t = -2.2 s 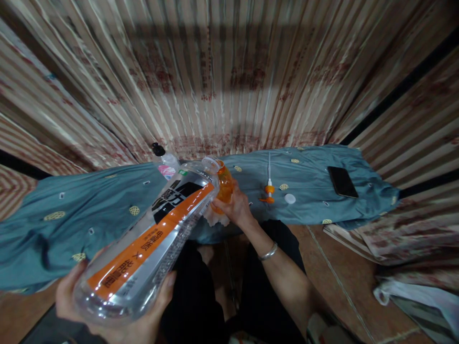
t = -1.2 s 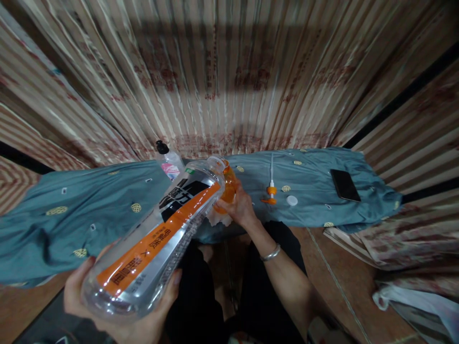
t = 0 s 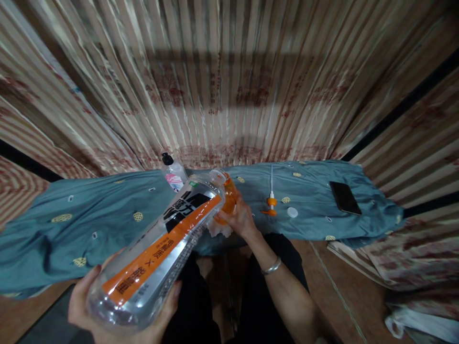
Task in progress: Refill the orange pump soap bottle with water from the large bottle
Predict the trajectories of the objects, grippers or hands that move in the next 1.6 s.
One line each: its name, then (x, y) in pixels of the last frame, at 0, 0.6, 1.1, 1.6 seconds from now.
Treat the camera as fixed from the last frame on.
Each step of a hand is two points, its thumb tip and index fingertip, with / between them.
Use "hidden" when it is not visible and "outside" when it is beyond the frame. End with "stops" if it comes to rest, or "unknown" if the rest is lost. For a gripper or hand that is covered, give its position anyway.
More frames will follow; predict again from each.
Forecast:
left hand: (182, 275)/(97, 265) (177, 270)/(86, 263) (182, 271)/(112, 263) (184, 271)/(116, 263)

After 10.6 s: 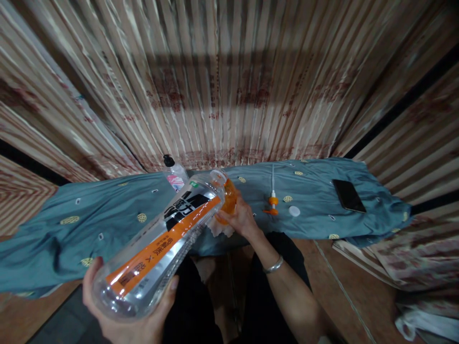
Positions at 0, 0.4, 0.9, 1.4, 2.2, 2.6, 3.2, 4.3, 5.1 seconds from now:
large clear bottle with orange label: (159, 246) (161, 243) (160, 243) (159, 245) (159, 245) (164, 249) (169, 253) stops
left hand: (174, 271)/(88, 259) (169, 267)/(102, 254) (171, 267)/(103, 255) (170, 271)/(84, 260) (174, 271)/(83, 259) (174, 273)/(90, 264) (176, 274)/(82, 275) (176, 273)/(110, 270) (192, 271)/(116, 266)

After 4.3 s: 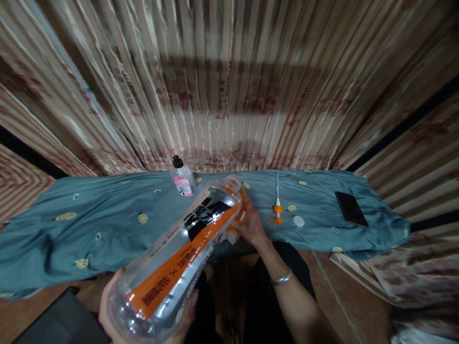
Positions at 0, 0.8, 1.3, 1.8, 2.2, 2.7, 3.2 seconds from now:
left hand: (182, 281)/(111, 274) (202, 281)/(123, 271) (199, 281)/(122, 275) (190, 281)/(118, 277) (192, 279)/(121, 276) (196, 281)/(124, 272) (192, 283)/(118, 274)

